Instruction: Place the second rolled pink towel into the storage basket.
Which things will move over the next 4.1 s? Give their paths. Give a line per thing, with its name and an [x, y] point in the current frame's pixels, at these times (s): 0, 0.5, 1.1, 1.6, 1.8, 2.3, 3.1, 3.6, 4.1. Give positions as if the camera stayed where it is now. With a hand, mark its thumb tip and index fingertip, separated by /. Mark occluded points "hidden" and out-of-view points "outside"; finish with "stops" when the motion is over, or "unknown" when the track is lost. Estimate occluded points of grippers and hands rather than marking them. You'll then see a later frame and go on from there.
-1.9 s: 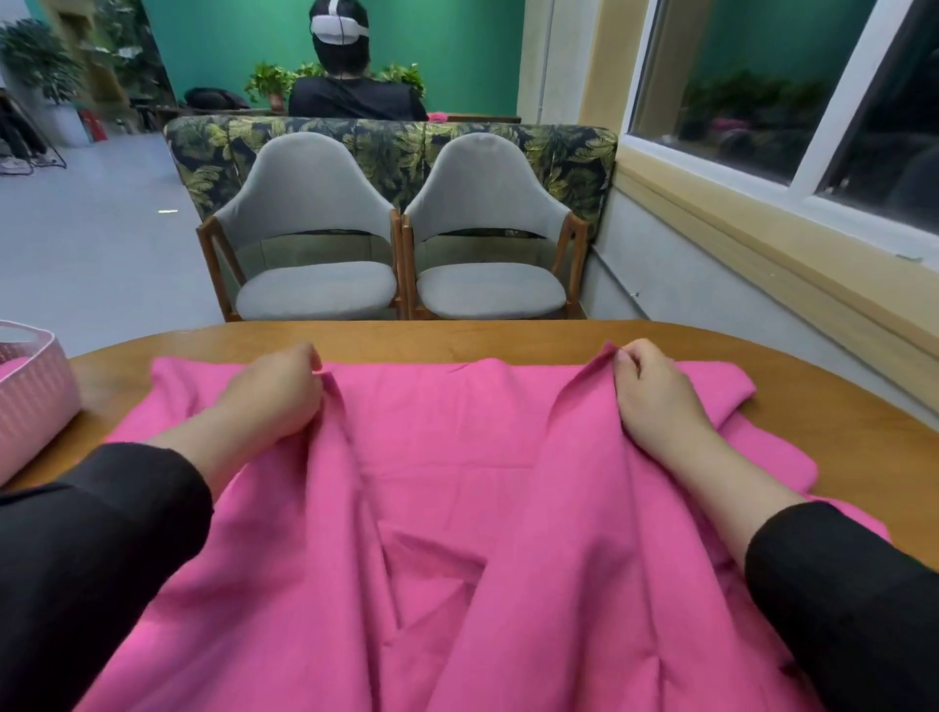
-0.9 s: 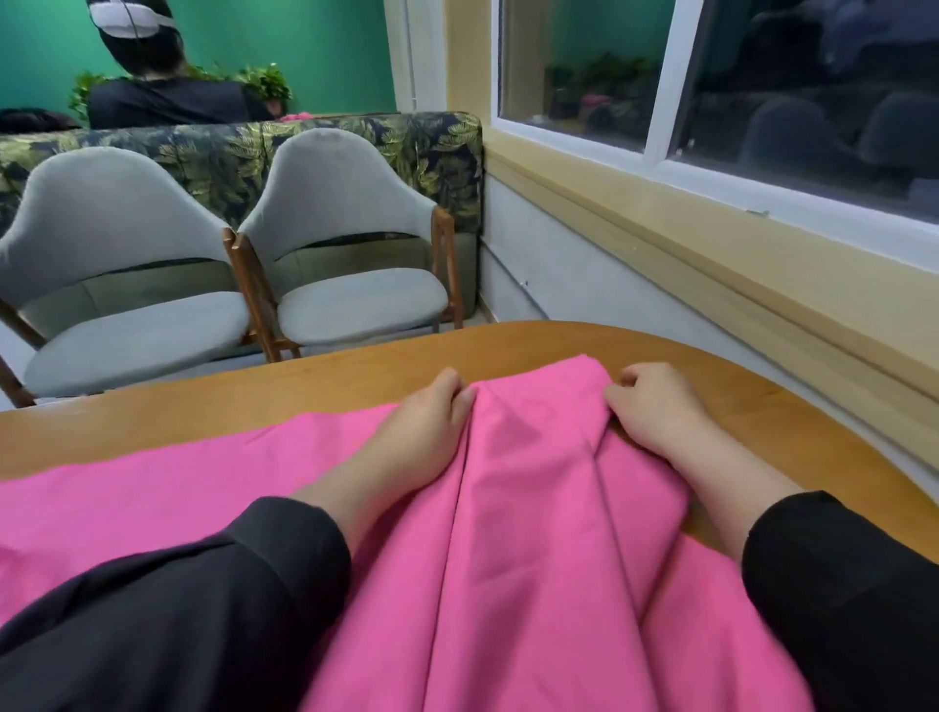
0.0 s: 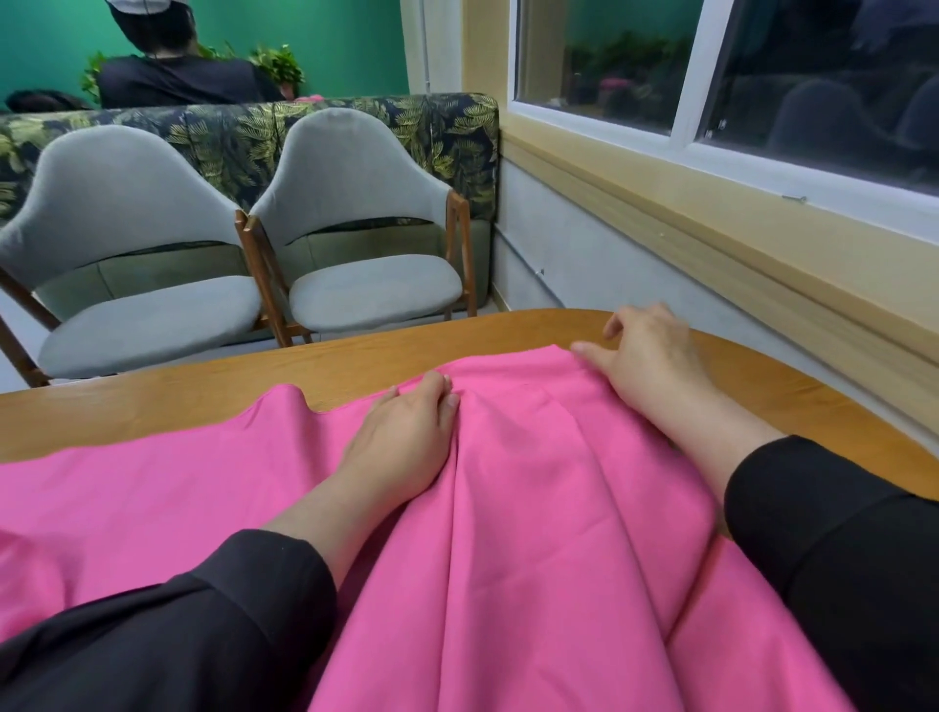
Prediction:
large pink towel: [411, 587] [393, 574] [439, 536] [443, 543] [439, 546] [317, 586] [173, 654] outside [37, 688]
left hand: [452, 393]/[446, 402] [456, 386]/[451, 404] [484, 327]/[456, 347] [464, 368]/[443, 386] [467, 375]/[441, 388] [278, 390]/[295, 384] [37, 507]/[42, 512] outside outside
right hand: [574, 341]/[609, 345] [536, 395]/[543, 404] [565, 329]/[565, 338] [579, 339]/[575, 345] [579, 338]/[572, 333] [451, 382]/[460, 382] [158, 524]/[191, 513] outside/[26, 644] outside

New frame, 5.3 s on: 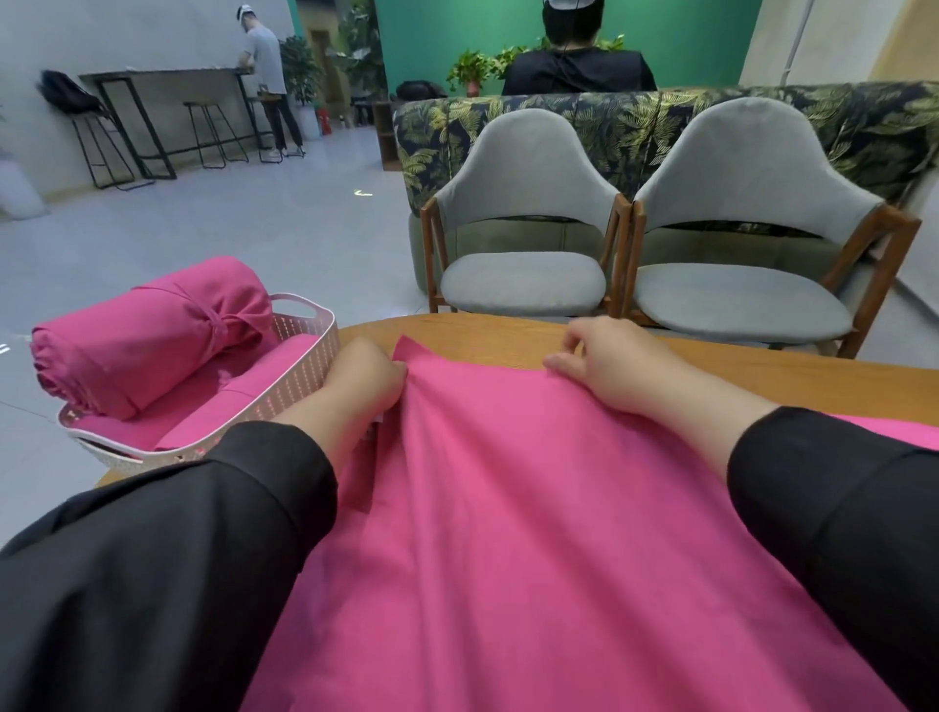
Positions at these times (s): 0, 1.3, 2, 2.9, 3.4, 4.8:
large pink towel: [587, 551] [601, 541] [667, 553] [697, 512] [707, 503] [828, 555]
left hand: [393, 368]/[389, 390] [392, 346]/[396, 338] [631, 386]/[622, 369] [622, 325]/[614, 305] [735, 397]/[706, 360] outside
right hand: [543, 359]/[565, 363] [611, 369]/[617, 371] [776, 391]/[775, 396] [824, 350]/[823, 327] [824, 401]/[830, 370] outside

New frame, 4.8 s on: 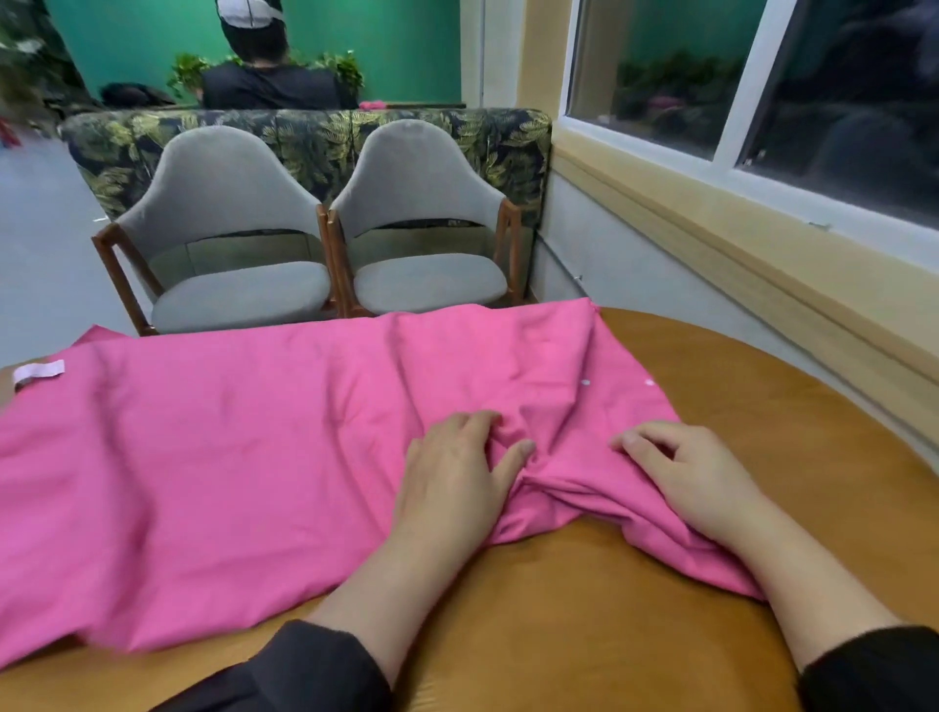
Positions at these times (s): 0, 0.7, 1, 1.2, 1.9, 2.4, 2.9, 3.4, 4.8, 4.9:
large pink towel: [330, 448] [368, 444] [370, 448] [371, 445] [378, 446] [357, 460] [352, 467] [344, 465] [330, 477] [330, 473]
left hand: [533, 446]/[504, 426] [532, 456]/[514, 414] [586, 519]/[550, 482] [533, 472]/[518, 485] [556, 474]/[530, 471] [551, 528]/[523, 533] [544, 561]/[526, 547] [523, 535]/[512, 542] [594, 652]/[571, 629] [583, 635]/[570, 625]
right hand: [625, 440]/[615, 454] [656, 387]/[655, 396] [716, 367]/[672, 358] [668, 401]/[645, 398] [715, 381]/[698, 404] [709, 420]/[675, 429] [717, 431]/[710, 456] [722, 417]/[722, 461] [758, 535]/[774, 527] [749, 537]/[776, 522]

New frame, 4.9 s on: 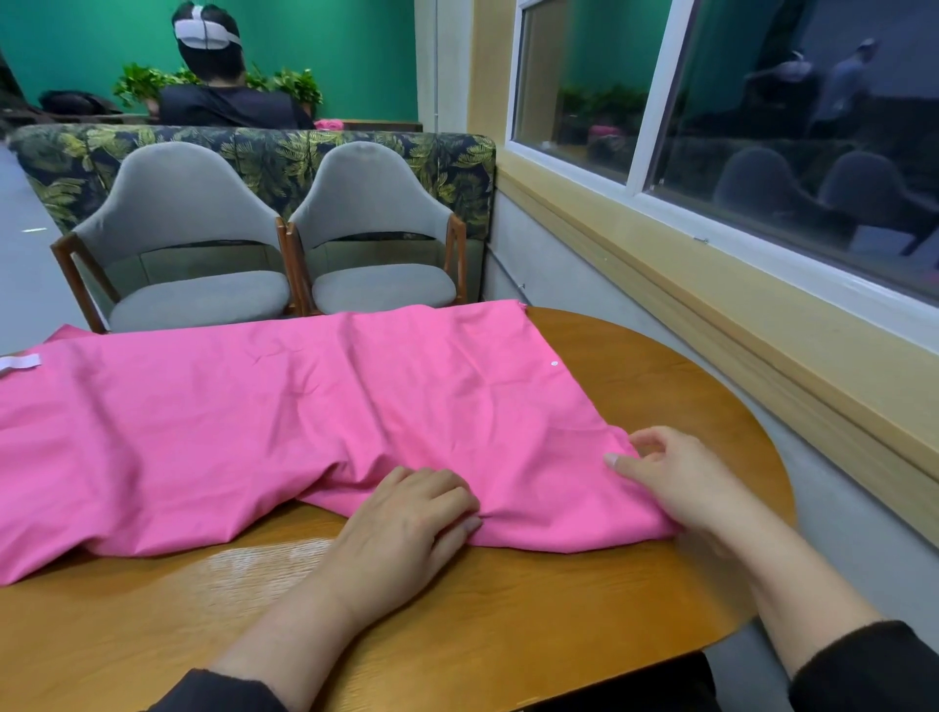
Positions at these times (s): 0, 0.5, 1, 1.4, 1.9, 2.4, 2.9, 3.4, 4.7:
large pink towel: [293, 418] [299, 417] [299, 418] [299, 418] [302, 418] [304, 419] [317, 417] [303, 406] [233, 415]
left hand: [478, 518]/[472, 516] [474, 510]/[465, 505] [479, 511]/[467, 515] [479, 516]/[464, 518] [487, 517]/[467, 512] [479, 511]/[466, 511] [320, 525]/[312, 519] [174, 487]/[187, 449] [44, 454]/[36, 467]
right hand: [604, 457]/[626, 447] [599, 403]/[606, 428] [630, 474]/[665, 476] [612, 419]/[617, 440] [611, 404]/[592, 391] [624, 409]/[612, 393] [412, 490]/[416, 505] [334, 485]/[334, 475] [267, 469]/[264, 450]

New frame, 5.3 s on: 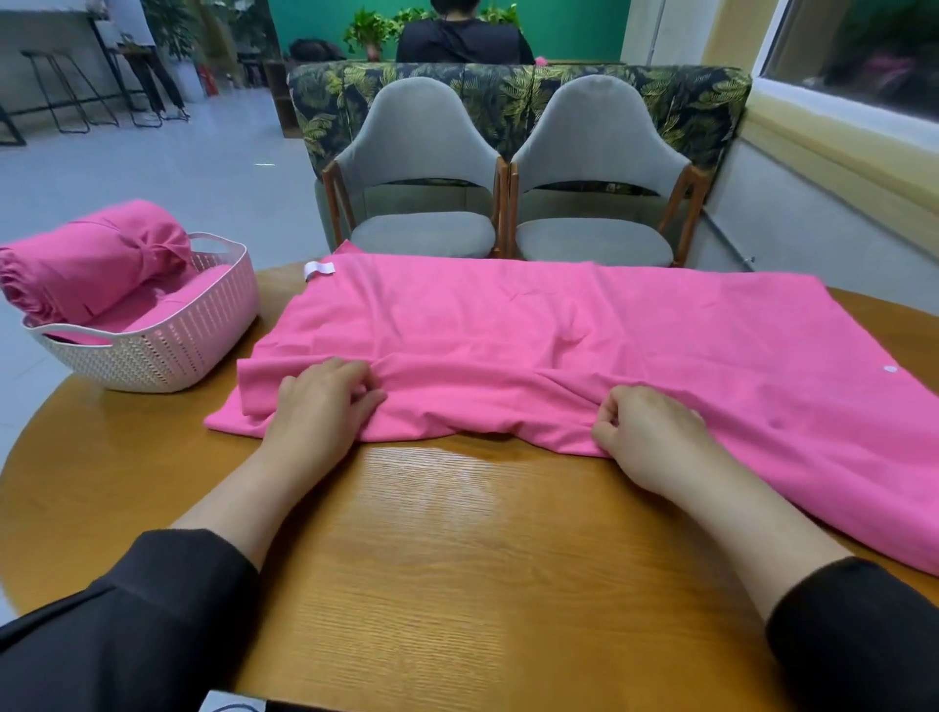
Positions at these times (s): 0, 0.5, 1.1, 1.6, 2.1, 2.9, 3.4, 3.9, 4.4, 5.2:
large pink towel: [565, 355] [575, 370] [561, 378] [547, 379] [549, 378] [551, 386] [545, 389] [543, 391] [539, 394] [515, 396]
left hand: [380, 393]/[374, 392] [312, 381]/[310, 387] [297, 419]/[284, 417] [242, 409]/[235, 420] [173, 432]/[175, 468] [237, 436]/[187, 447] [202, 415]/[179, 437] [205, 423]/[200, 425] [218, 414]/[192, 427] [160, 420]/[167, 387]
right hand: [602, 419]/[604, 428] [600, 512]/[613, 515] [524, 442]/[517, 437] [513, 446]/[532, 464] [524, 529]/[539, 531] [471, 557]/[478, 533] [476, 541]/[484, 536] [420, 540]/[444, 529] [366, 492]/[380, 473] [345, 501]/[359, 454]

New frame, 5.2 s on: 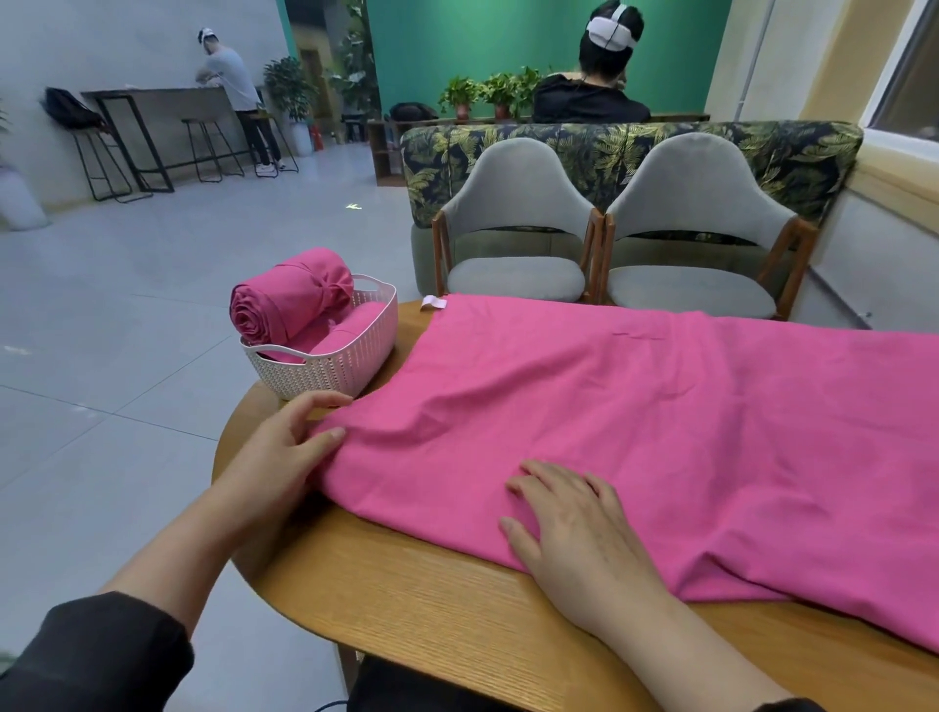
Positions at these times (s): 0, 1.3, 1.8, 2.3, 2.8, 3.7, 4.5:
large pink towel: [660, 437] [672, 434] [718, 438] [721, 436] [783, 448] [747, 451] [721, 454]
left hand: [347, 429]/[357, 403] [791, 552]/[763, 548] [831, 556]/[805, 549] [832, 564]/[807, 552] [896, 578]/[872, 579] outside/[938, 632] outside
right hand: [504, 517]/[502, 477] outside/[936, 587] outside [935, 592]/outside outside outside outside

